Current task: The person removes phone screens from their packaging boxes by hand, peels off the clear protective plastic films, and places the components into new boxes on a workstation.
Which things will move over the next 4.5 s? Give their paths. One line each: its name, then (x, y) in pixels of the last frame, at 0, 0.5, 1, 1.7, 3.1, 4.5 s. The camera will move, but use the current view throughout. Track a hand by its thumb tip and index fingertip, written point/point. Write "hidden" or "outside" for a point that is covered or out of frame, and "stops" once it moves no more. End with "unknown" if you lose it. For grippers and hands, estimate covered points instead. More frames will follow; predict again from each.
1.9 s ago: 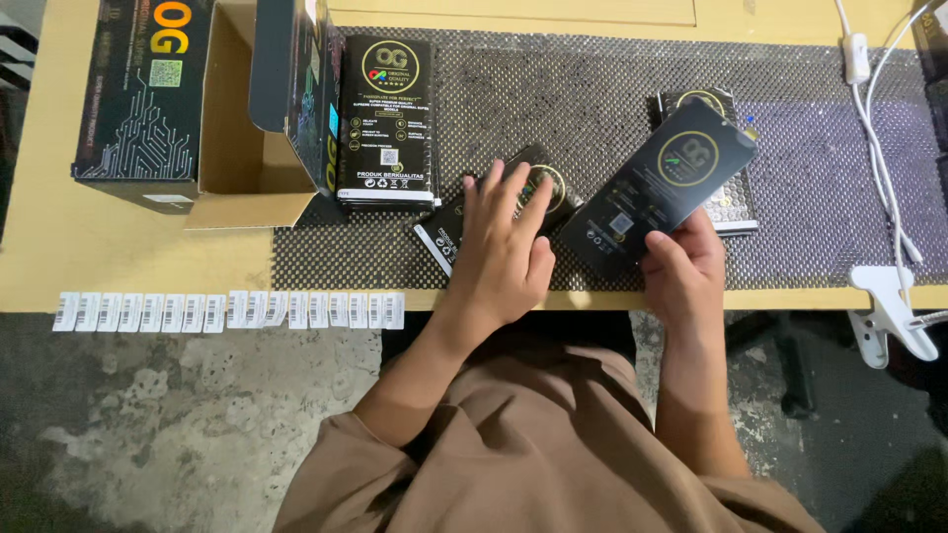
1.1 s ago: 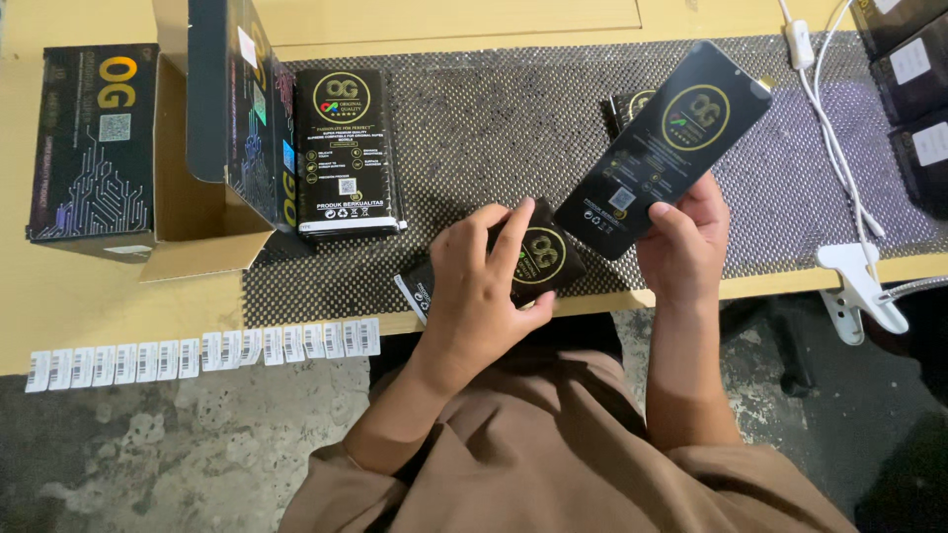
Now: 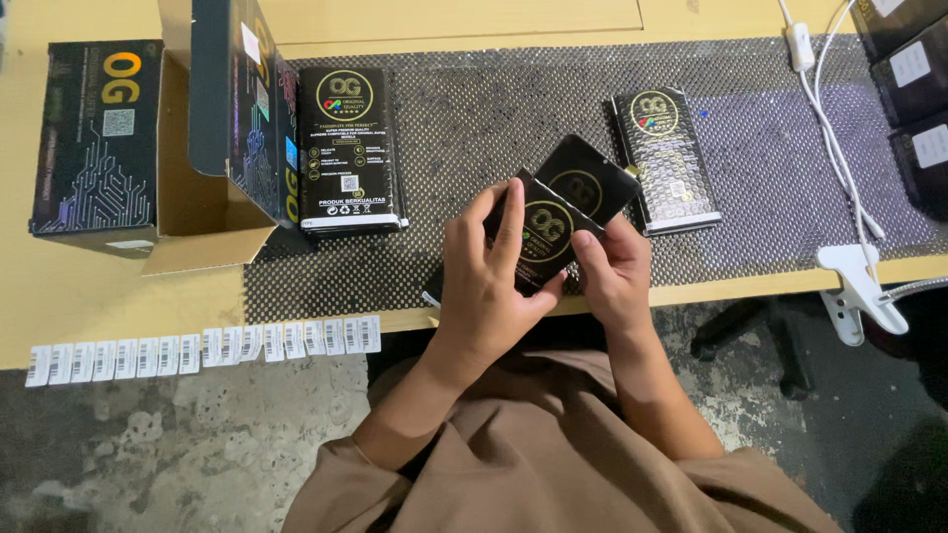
black OG bubble sleeve: (515, 244) (517, 245) (563, 201) (668, 150) stops
black OG bubble sleeve: (348, 147) (348, 147) (348, 147) (356, 167) (545, 233) (509, 225)
left hand: (559, 276)/(521, 180) (561, 277)/(520, 180) (510, 265)/(433, 174) (430, 241)/(389, 198) (514, 283)/(488, 191) (518, 272)/(483, 196)
right hand: (581, 235)/(575, 215) (581, 240)/(573, 198) (582, 242)/(587, 190) (686, 164)/(704, 136) (653, 225)/(655, 224) (758, 243)/(728, 237)

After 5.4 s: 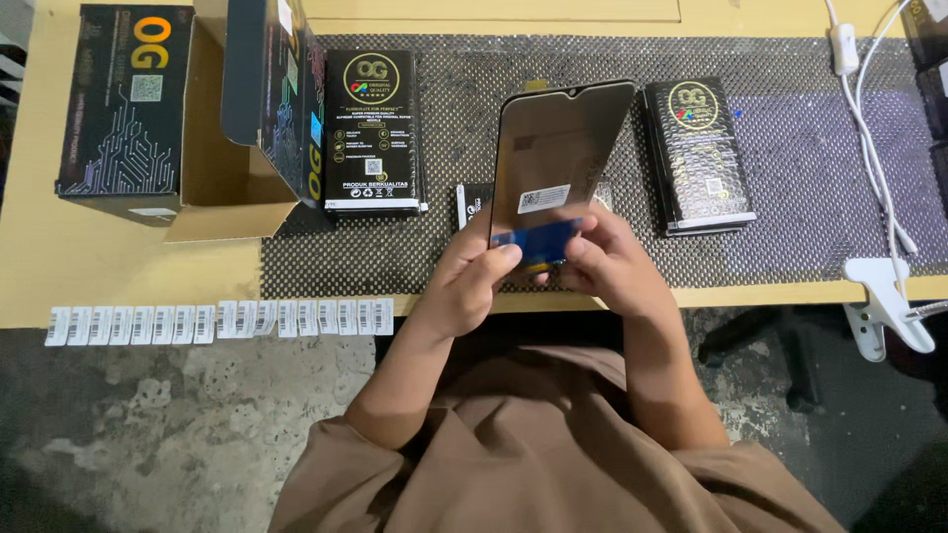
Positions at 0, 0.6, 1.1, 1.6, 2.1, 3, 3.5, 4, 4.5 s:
phone screen with orange flex cable: (554, 175) (512, 140) (516, 154) (516, 154) (513, 149) (521, 149) (507, 146) (532, 161) (537, 166)
left hand: (521, 268)/(547, 215) (505, 198)/(499, 144) (527, 207)/(510, 145) (519, 211)/(518, 150) (520, 209)/(494, 141) (506, 208)/(495, 147) (508, 207)/(509, 143) (529, 229)/(534, 168) (525, 234)/(511, 176)
right hand: (571, 245)/(552, 231) (520, 261)/(528, 276) (524, 255)/(523, 263) (514, 272)/(527, 288) (533, 261)/(544, 293) (516, 303)/(517, 313) (532, 375)/(548, 388) (560, 356)/(563, 330) (546, 314)/(592, 295)

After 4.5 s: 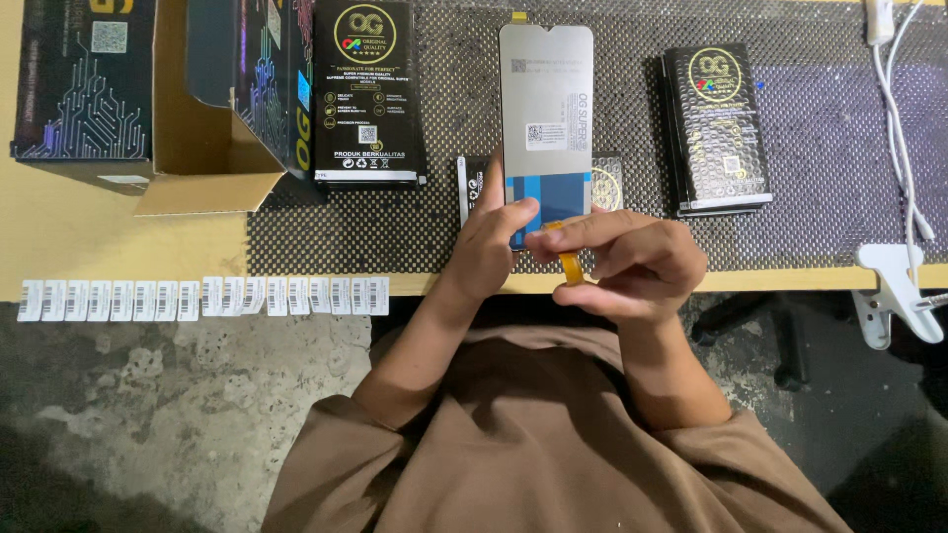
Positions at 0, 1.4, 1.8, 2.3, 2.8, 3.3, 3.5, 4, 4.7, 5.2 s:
phone screen with orange flex cable: (547, 136) (578, 143) (562, 120) (601, 136) (600, 152) (587, 146) (587, 140) (541, 118) (521, 119) (536, 113)
clear printed protective film: hidden hidden hidden (601, 136) (602, 153) (592, 148) (579, 162) (510, 265) (484, 292) (532, 307)
left hand: (530, 211)/(517, 146) (576, 253)/(568, 158) (559, 201)/(530, 130) (566, 260)/(570, 242) (554, 260)/(570, 257) (554, 259)/(567, 244) (552, 255)/(559, 236) (565, 237)/(557, 233) (511, 203)/(525, 226) (529, 220)/(528, 203)
right hand: (552, 300)/(603, 281) (593, 241)/(654, 229) (555, 200)/(573, 149) (623, 160)/(623, 127) (700, 41)/(706, 55) (643, 66)/(668, 83) (595, 153)/(600, 156) (511, 358)/(509, 354) (456, 384)/(463, 396) (581, 417)/(577, 407)

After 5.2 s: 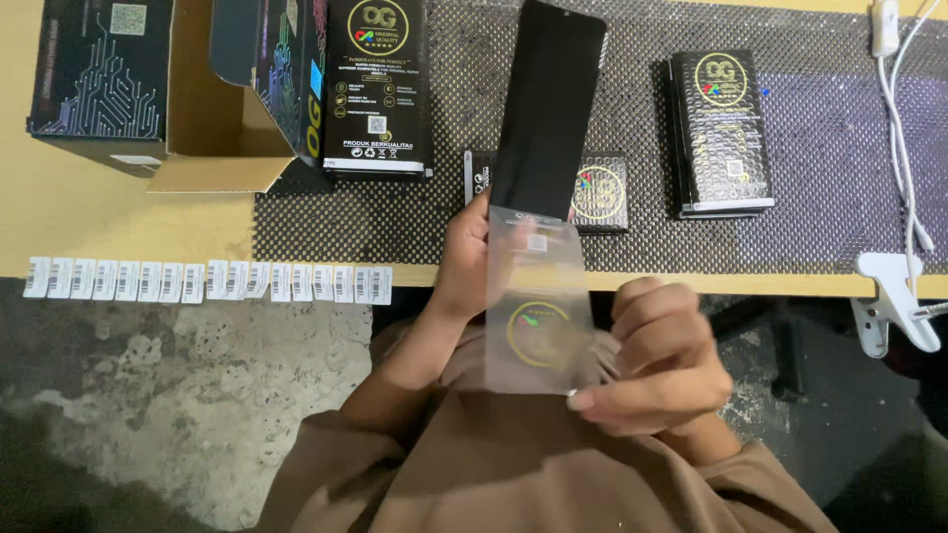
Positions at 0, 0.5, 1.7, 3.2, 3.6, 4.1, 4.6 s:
phone screen with orange flex cable: (545, 116) (584, 147) (578, 142) (582, 151) (594, 156) (602, 156) (598, 140)
clear printed protective film: (536, 303) (596, 233) (624, 282) (628, 210) (624, 170) (602, 156) (598, 140)
left hand: (534, 220)/(534, 204) (551, 243)/(548, 224) (541, 259)/(547, 205) (557, 250)/(551, 230) (561, 256)/(558, 223) (553, 248)/(554, 218) (554, 236)/(551, 221)
right hand: (582, 413)/(578, 403) (694, 242)/(707, 233) (774, 313)/(764, 301) (780, 199)/(775, 198) (760, 124)/(764, 131) (810, 141)/(811, 157) (562, 280)/(548, 227)

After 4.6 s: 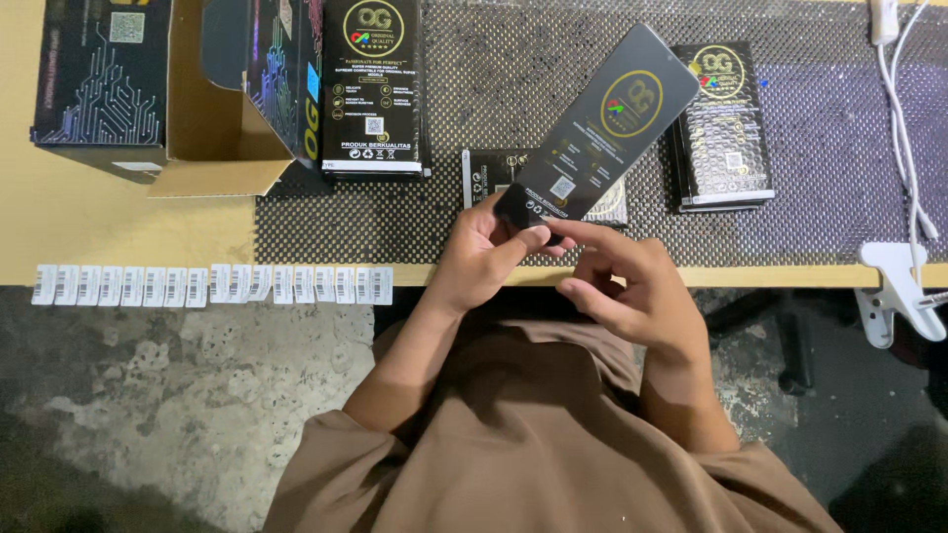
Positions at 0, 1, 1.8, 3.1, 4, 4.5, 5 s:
phone screen with orange flex cable: (597, 136) (589, 125) (611, 144) (587, 147) (587, 138) (594, 139) (582, 125)
clear printed protective film: (597, 136) (589, 125) (611, 144) (610, 174) (587, 138) (594, 139) (582, 125)
left hand: (555, 233)/(552, 218) (557, 242)/(547, 223) (536, 238)/(565, 229) (539, 226)/(554, 229) (554, 242)/(554, 216) (559, 251)/(547, 229) (557, 240)/(546, 222)
right hand: (563, 277)/(548, 225) (569, 228)/(583, 161) (722, 71)/(716, 73) (729, 131)/(737, 134) (605, 290)/(578, 251) (662, 163)/(641, 113) (563, 242)/(554, 212)

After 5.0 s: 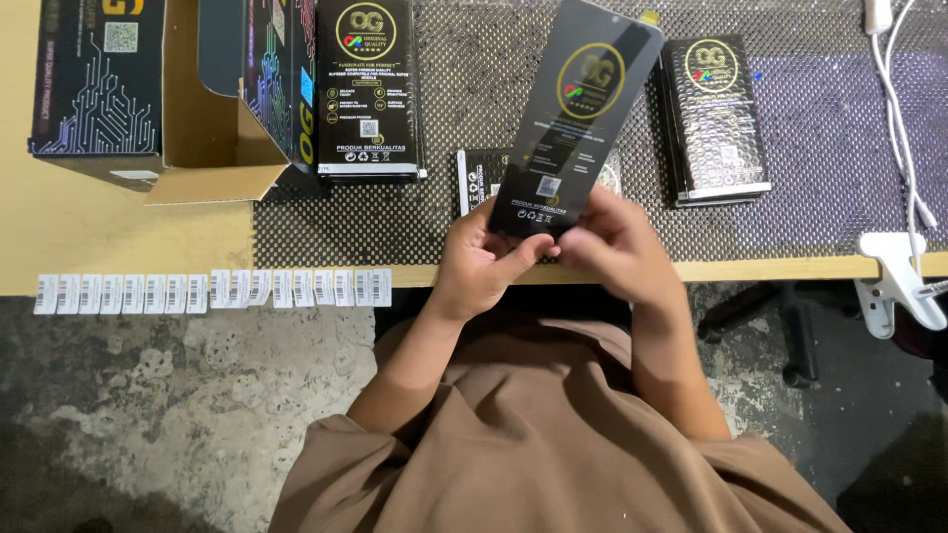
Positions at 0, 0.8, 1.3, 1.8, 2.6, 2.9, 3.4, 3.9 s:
phone screen with orange flex cable: (575, 123) (568, 116) (557, 112) (570, 117) (602, 146) (624, 152) (627, 160) (580, 185)
clear printed protective film: (575, 123) (568, 116) (557, 112) (570, 117) (602, 146) (624, 152) (627, 160) (580, 185)
left hand: (553, 238)/(542, 221) (547, 223)/(547, 213) (524, 206)/(547, 213) (538, 220)/(560, 231) (538, 228)/(565, 223) (531, 223)/(542, 197) (503, 206)/(538, 203) (516, 220)/(532, 183)
right hand: (559, 241)/(549, 210) (537, 228)/(544, 191) (522, 218)/(533, 184) (557, 199)/(549, 208) (592, 198)/(579, 186) (580, 200)/(579, 205) (594, 201)/(593, 194) (560, 220)/(572, 222)

